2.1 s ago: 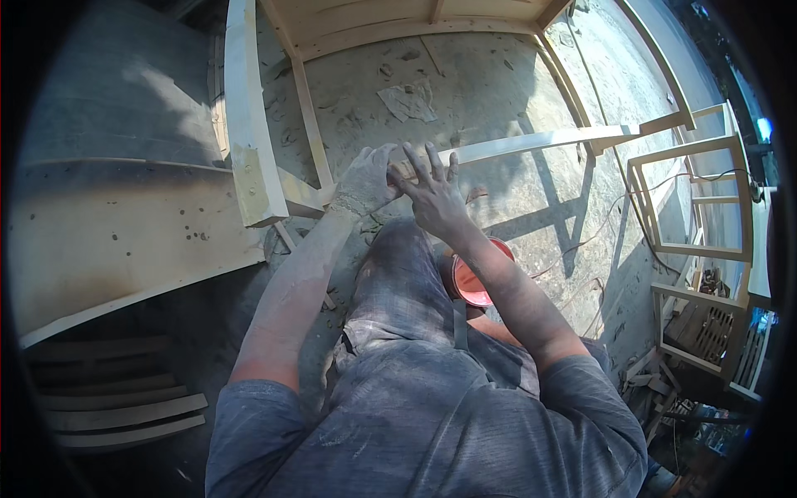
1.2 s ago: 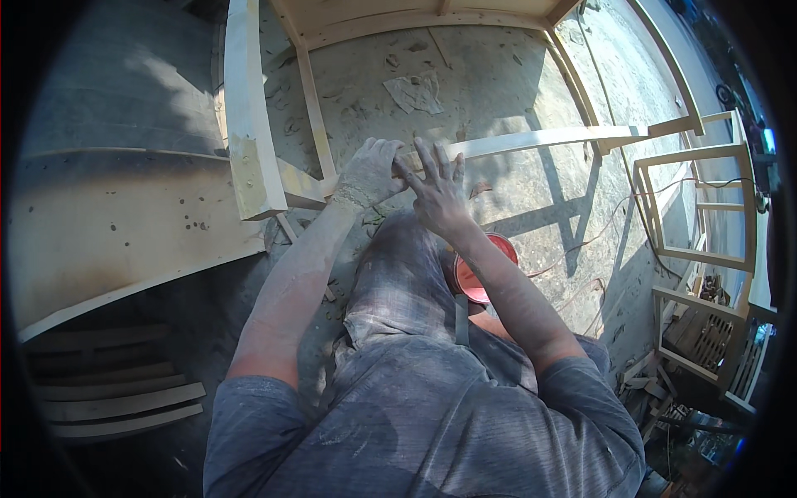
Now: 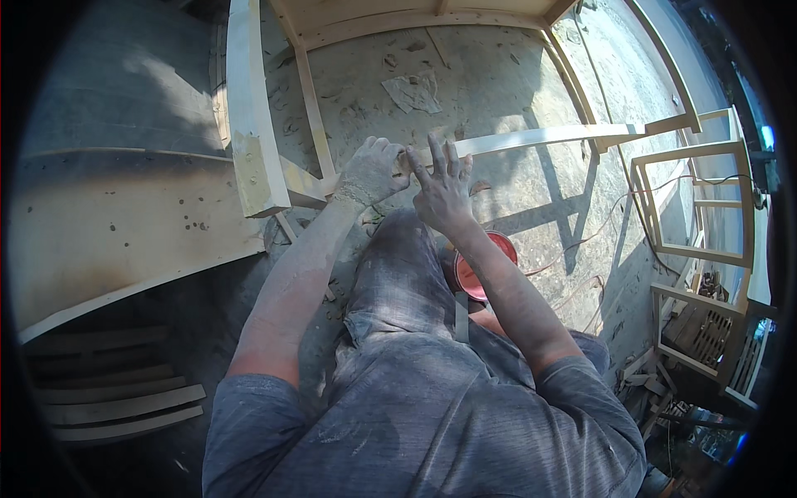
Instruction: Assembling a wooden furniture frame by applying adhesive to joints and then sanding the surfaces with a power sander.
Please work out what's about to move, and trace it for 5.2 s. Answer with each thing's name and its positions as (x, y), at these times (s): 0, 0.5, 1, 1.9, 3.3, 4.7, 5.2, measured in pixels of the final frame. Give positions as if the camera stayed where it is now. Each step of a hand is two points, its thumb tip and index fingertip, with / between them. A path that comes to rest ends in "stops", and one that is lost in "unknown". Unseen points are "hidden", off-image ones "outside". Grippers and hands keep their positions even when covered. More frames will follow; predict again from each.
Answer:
right hand: (426, 195)/(412, 149) (422, 198)/(410, 151) (423, 197)/(406, 152) (420, 201)/(397, 157) (428, 195)/(407, 153) (418, 196)/(396, 156) (422, 194)/(405, 150)

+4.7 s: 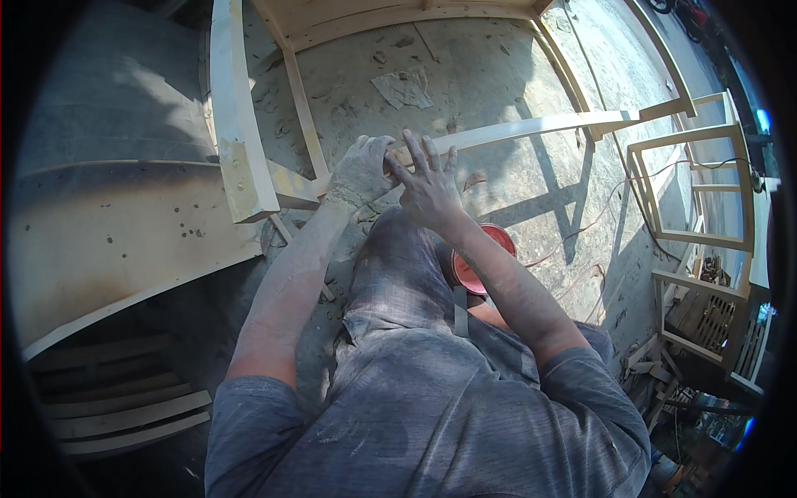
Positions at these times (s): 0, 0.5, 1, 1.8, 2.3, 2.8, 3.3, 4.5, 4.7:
small white glue bottle: hidden hidden hidden hidden hidden hidden hidden (473, 251) (492, 247)
short flat wooden stick: hidden hidden hidden hidden (336, 100) (438, 257) (289, 263) (373, 229) (431, 217)
left hand: (394, 173)/(390, 141) (398, 168)/(392, 142) (396, 171)/(391, 141) (383, 154)/(377, 138) (337, 120)/(332, 120) (420, 258)/(417, 247) (288, 273)/(288, 270) (375, 241)/(370, 239) (429, 221)/(422, 220)
right hand: (411, 192)/(387, 153) (415, 190)/(396, 146) (429, 171)/(433, 138) (420, 157)/(412, 167) (486, 201)/(492, 202) (490, 237)/(483, 241) (454, 244)/(454, 247) (472, 259)/(470, 251) (495, 252)/(494, 243)

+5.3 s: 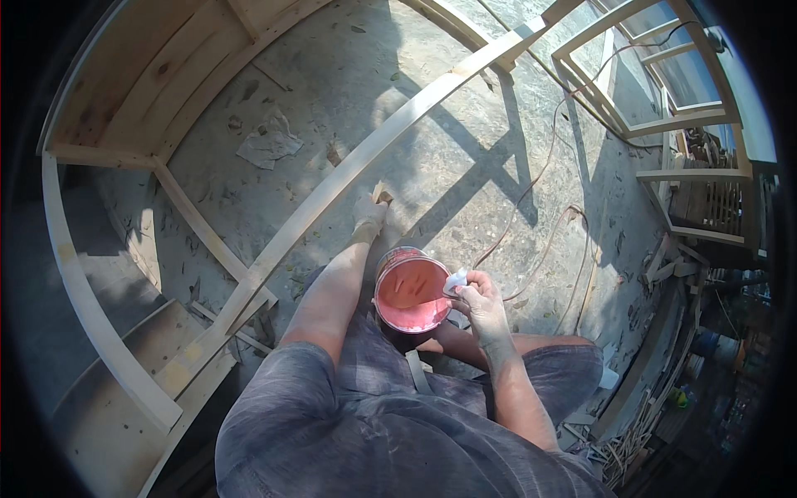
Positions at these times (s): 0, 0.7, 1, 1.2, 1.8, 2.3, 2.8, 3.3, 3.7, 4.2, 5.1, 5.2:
small white glue bottle: (456, 283) (395, 302) (397, 317) (389, 312) (385, 311) (380, 305) (381, 315) (380, 313) (336, 284) (341, 285) (338, 284) (331, 281)
short flat wooden stick: (377, 193) (322, 292) (335, 289) (352, 294) (351, 305) (290, 318) (270, 330) (257, 339) (262, 352) (258, 339) (247, 350) (255, 352)
brown sandpaper scrap: (385, 198) (379, 308) (377, 322) (365, 334) (371, 345) hidden hidden hidden hidden hidden hidden hidden
left hand: (386, 203)/(376, 205) (355, 284)/(364, 276) (364, 294)/(364, 292) (360, 298)/(355, 299) (358, 306)/(346, 309) (280, 324)/(276, 316) (276, 339)/(268, 345) (273, 344)/(268, 352) (264, 349)/(262, 349) (266, 352)/(254, 340) (254, 351)/(252, 341) (256, 354)/(253, 348)
right hand: (460, 286)/(459, 277) (405, 301)/(393, 287) (406, 312)/(390, 303) (394, 318)/(385, 301) (384, 314)/(379, 303) (389, 302)/(379, 296) (394, 308)/(379, 311) (390, 305)/(379, 305) (344, 278)/(336, 275) (346, 275)/(342, 276) (344, 281)/(337, 274) (335, 283)/(330, 269)

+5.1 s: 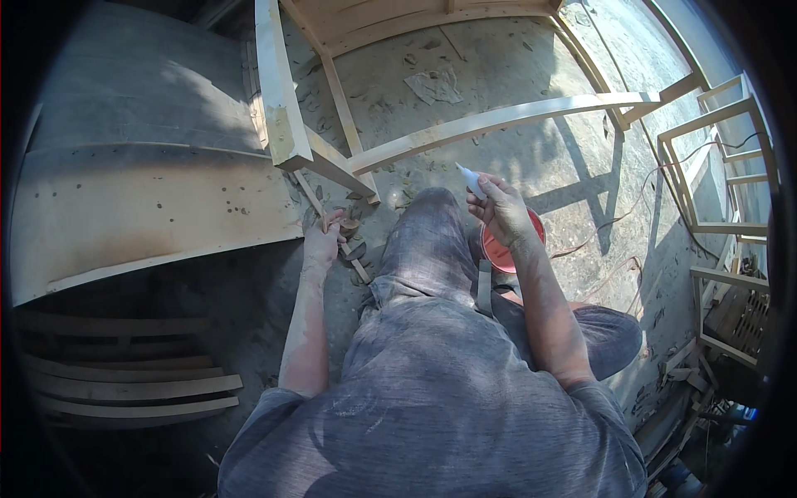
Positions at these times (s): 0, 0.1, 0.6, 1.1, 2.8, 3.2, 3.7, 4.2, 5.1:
small white glue bottle: (473, 182) (470, 176) (453, 131) (448, 122) (452, 128) (456, 132) (457, 130) (457, 129) (448, 121)
short flat wooden stick: (331, 220) (336, 227) (232, 181) (289, 103) hidden (293, 107) (294, 107) (294, 108) (295, 96)
left hand: (339, 223)/(341, 216) (337, 228)/(335, 223) (253, 156)/(254, 152) (293, 95)/(283, 91) unknown
right hand: (483, 177)/(473, 177) (477, 174)/(470, 170) (454, 132)/(455, 131) (443, 121)/(450, 122) (445, 127)/(453, 129) (449, 131)/(458, 132) (451, 129)/(459, 130) (448, 129)/(458, 130) (442, 119)/(449, 120)

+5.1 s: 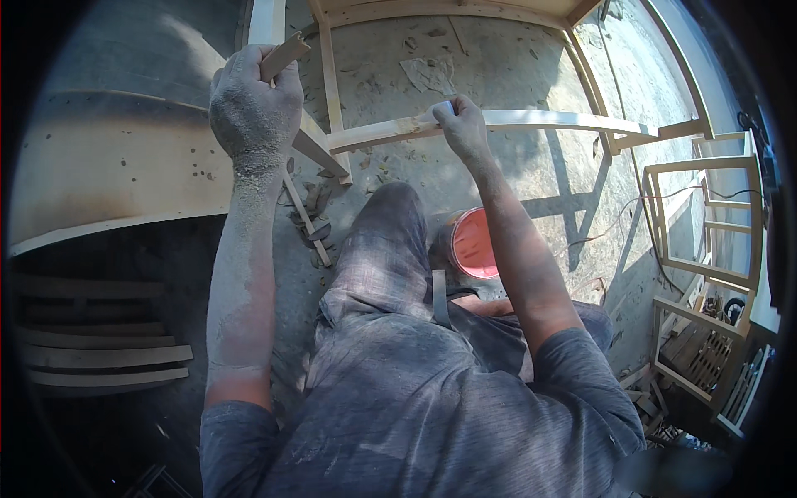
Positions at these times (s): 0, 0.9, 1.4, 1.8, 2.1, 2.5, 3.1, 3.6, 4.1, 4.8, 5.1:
short flat wooden stick: (284, 57) (290, 46) stops

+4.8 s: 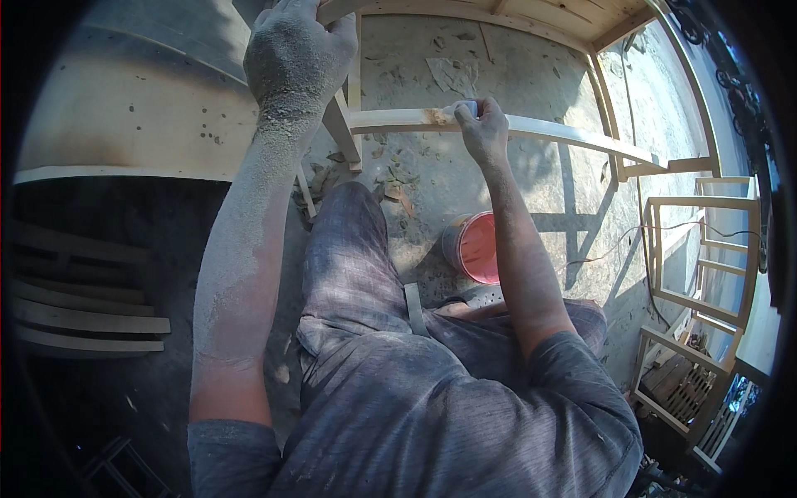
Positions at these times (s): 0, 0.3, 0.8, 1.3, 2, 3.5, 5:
small white glue bottle: (464, 110) (464, 110) (466, 113) (468, 116) (471, 121) (475, 125) (459, 150)
right hand: (460, 107)/(468, 109) (460, 106)/(468, 107) (462, 110)/(469, 112) (462, 112)/(470, 114) (463, 117)/(471, 119) (468, 119)/(475, 121) (466, 151)/(466, 155)

